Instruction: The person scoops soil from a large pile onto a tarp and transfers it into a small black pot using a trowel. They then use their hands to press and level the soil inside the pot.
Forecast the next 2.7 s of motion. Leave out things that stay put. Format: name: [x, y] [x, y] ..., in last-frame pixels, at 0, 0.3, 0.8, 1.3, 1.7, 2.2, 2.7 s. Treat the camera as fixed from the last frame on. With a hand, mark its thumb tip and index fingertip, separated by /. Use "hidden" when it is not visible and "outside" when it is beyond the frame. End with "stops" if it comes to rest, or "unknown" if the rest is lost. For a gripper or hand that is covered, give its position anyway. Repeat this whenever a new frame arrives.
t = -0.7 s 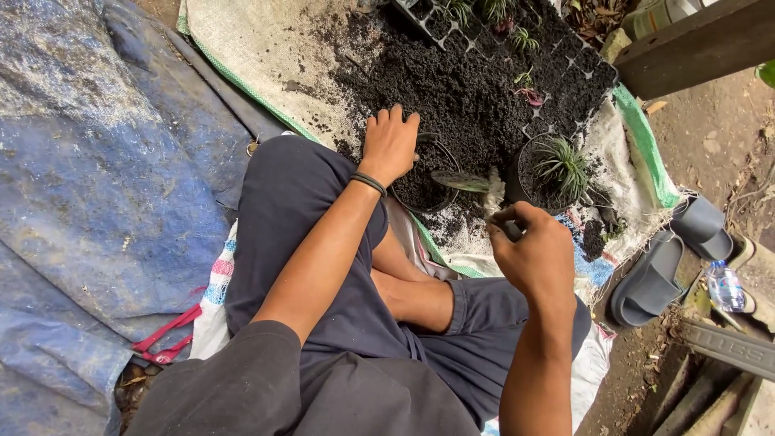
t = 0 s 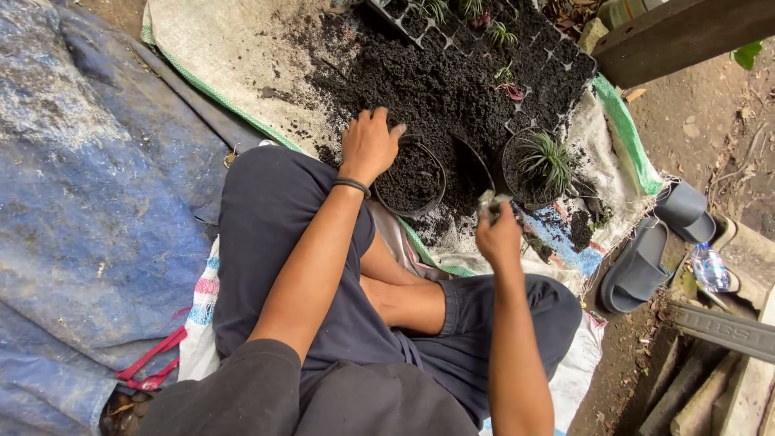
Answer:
small metal garden trowel: [481, 184] [487, 182] [453, 104] [480, 177] [475, 237] [451, 213] [445, 178]
left hand: [402, 128]/[383, 115] [396, 116]/[374, 110] [390, 117]/[370, 113] [393, 118]/[373, 114] [394, 110]/[379, 112] [399, 117]/[385, 116] [406, 127]/[401, 122]
right hand: [484, 212]/[487, 207] [492, 213]/[492, 217] [459, 133]/[463, 139] [478, 212]/[484, 216] [469, 259]/[464, 263] [450, 232]/[445, 236] [448, 188]/[444, 199]

